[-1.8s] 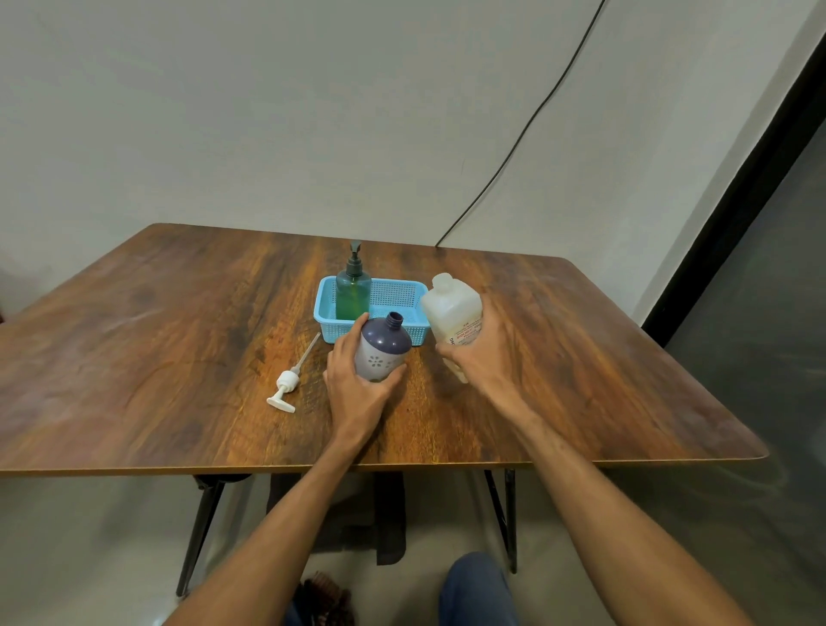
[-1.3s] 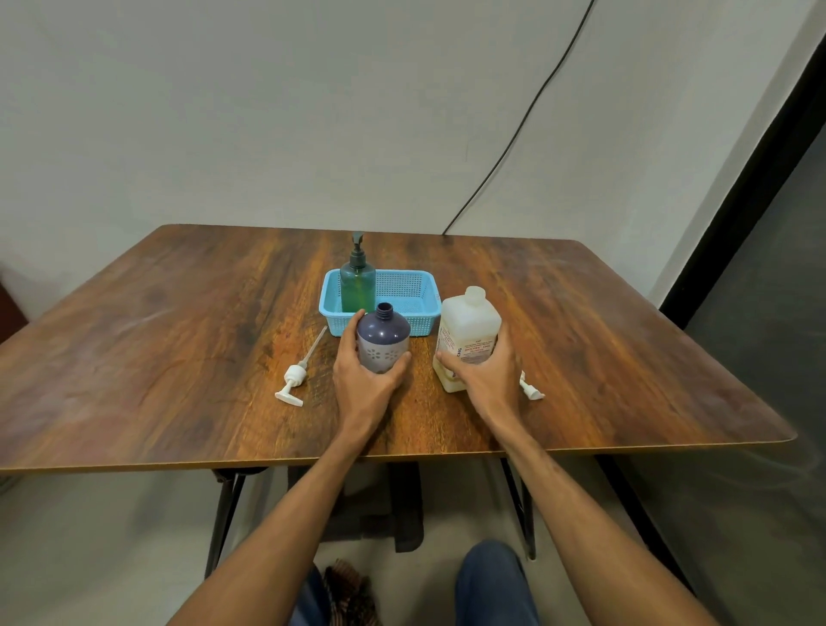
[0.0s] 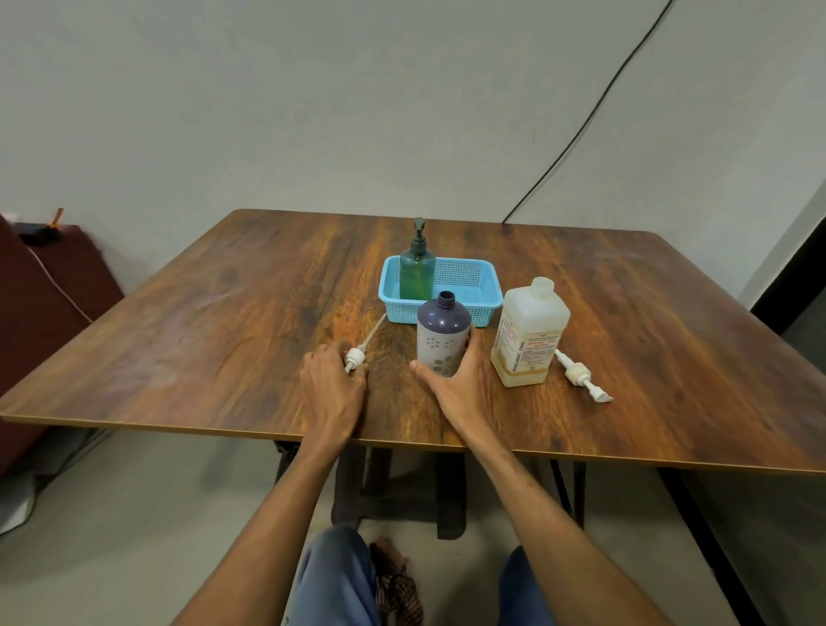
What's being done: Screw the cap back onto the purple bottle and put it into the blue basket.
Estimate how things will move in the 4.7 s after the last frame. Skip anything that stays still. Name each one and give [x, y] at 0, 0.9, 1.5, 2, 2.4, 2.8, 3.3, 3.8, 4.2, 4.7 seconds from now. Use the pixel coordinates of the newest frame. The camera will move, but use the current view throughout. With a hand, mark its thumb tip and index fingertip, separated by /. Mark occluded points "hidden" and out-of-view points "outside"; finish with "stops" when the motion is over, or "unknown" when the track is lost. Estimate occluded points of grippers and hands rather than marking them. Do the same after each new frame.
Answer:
white pump cap: [355, 356] [381, 279] [400, 233] [436, 257] [449, 285] stops
left hand: [367, 363]/[354, 347] [399, 283]/[379, 265] [411, 237]/[404, 240] [447, 268]/[434, 260] [461, 298]/[442, 297] [454, 303]/[446, 301] [454, 298]/[439, 292] [449, 298]/[443, 285] stops

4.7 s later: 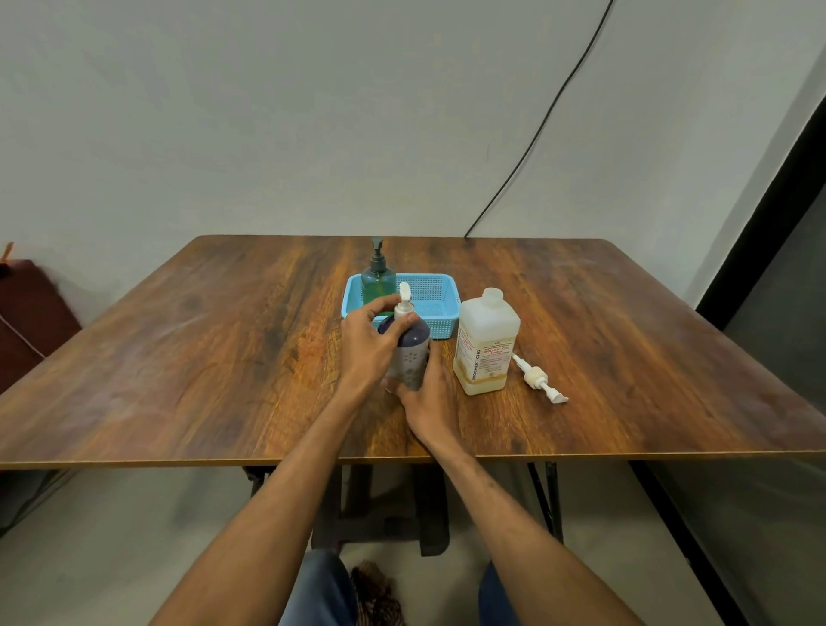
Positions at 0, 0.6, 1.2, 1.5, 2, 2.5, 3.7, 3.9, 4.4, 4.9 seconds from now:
purple bottle: [410, 352] [407, 352] [402, 315] [421, 276] [429, 282] [431, 292] [427, 291] [427, 291] [429, 288] [432, 264]
white pump cap: [404, 305] [403, 304] [398, 262] [421, 227] [429, 241] [427, 256] [428, 257] [428, 257] [430, 254] [433, 233]
blue plastic basket: [403, 305] [403, 305] [403, 305] [403, 305] [403, 305] [403, 305] [403, 305] [403, 305] [404, 300] [410, 277]
green pump bottle: [378, 280] [378, 280] [378, 280] [378, 280] [378, 280] [378, 280] [378, 280] [378, 280] [382, 277] [390, 257]
left hand: [408, 313]/[399, 299] [407, 313]/[400, 302] [424, 308]/[394, 269] [443, 271]/[417, 235] [448, 281]/[429, 250] [445, 297]/[425, 263] [346, 268]/[334, 249] [347, 296]/[338, 281] [352, 299]/[350, 295] [362, 275]/[361, 270]
right hand: [381, 376]/[420, 335] [379, 377]/[419, 335] [384, 393]/[419, 348] [386, 390]/[422, 347] [386, 387]/[416, 346] [387, 386]/[413, 346] [453, 264]/[459, 254] [458, 292]/[464, 286] [454, 306]/[454, 297] [454, 280]/[455, 269]

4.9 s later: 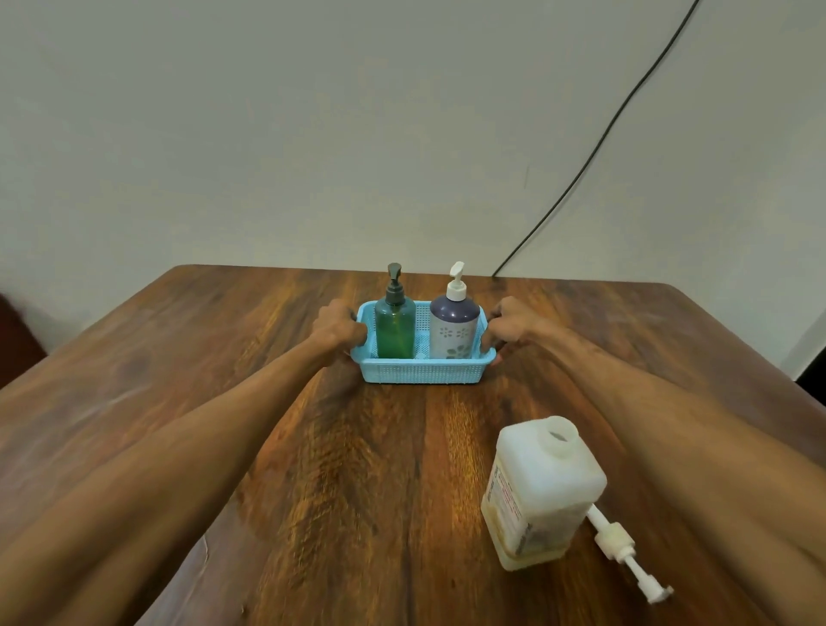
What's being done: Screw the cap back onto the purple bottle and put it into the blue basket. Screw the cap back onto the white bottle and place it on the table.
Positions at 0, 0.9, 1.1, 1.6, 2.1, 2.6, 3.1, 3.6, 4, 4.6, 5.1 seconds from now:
purple bottle: [453, 328] [457, 309] stops
white square bottle: [541, 493] [541, 493] [541, 493] [541, 493] [535, 488] [443, 425] [392, 411] [414, 412] [427, 413] [426, 428] [430, 442]
white pump cap with cream collar: [614, 541] [614, 541] [614, 541] [614, 541] [604, 535] [659, 433] [610, 364] [493, 369] [469, 369] [459, 376] [458, 375]
blue plastic basket: [422, 346] [424, 328] stops
green pump bottle: [395, 323] [401, 302] stops
left hand: [359, 337]/[358, 328] [379, 309]/[358, 289] [393, 316]/[377, 289] [491, 483]/[481, 391] [555, 525]/[507, 419] [457, 457]/[417, 369] [405, 439]/[373, 360] [424, 442]/[394, 358] [436, 450]/[404, 357] [438, 456]/[402, 367] [440, 467]/[403, 374]
right hand: [482, 349]/[484, 331] [497, 318]/[509, 307] [518, 321]/[528, 309] [604, 438]/[598, 411] [591, 557]/[600, 524] [646, 446]/[656, 430] [596, 378]/[608, 360] [470, 392]/[502, 368] [455, 404]/[463, 359] [444, 409]/[467, 353] [445, 411]/[463, 367]

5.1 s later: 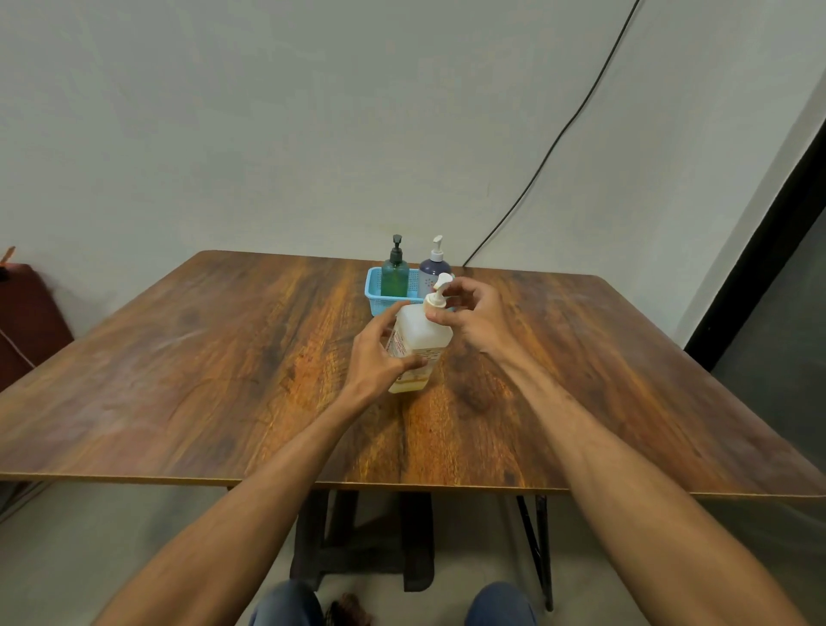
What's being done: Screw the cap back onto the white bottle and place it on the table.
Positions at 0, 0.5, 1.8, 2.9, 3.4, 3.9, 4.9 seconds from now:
white square bottle: [418, 346] [422, 352] [421, 357] [421, 357] [420, 356] [421, 353] [577, 208]
white pump cap with cream collar: [436, 297] [436, 302] [433, 307] [430, 308] [430, 303] [424, 300] [585, 173]
left hand: [425, 356]/[402, 303] [428, 361]/[404, 309] [430, 366]/[409, 316] [430, 368]/[404, 317] [430, 365]/[406, 318] [427, 363]/[408, 316] [583, 211]/[569, 186]
right hand: [428, 315]/[439, 293] [416, 317]/[438, 300] [409, 318]/[432, 298] [418, 323]/[429, 301] [414, 317]/[426, 296] [422, 372]/[431, 327] [583, 205]/[586, 180]

